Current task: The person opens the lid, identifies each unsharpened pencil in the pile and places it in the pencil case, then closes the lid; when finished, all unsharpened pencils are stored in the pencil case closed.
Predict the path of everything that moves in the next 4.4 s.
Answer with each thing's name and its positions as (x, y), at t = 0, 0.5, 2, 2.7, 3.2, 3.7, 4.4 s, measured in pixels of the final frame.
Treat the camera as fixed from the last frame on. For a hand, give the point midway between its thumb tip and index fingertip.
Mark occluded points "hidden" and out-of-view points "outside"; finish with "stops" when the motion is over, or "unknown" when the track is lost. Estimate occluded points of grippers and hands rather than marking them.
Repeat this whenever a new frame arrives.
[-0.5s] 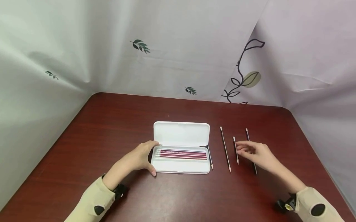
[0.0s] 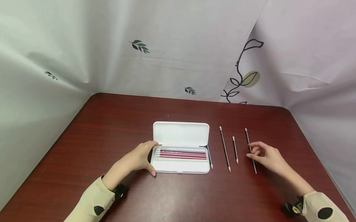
dark unsharpened pencil with eraser: (251, 151) (250, 152) (207, 146) (190, 144) (180, 150) stops
left hand: (153, 162) (153, 162) (154, 162) (153, 162) (154, 162) (153, 162) (150, 131)
right hand: (248, 152) (251, 159) (205, 148) (191, 149) (188, 153) (188, 154) (197, 127)

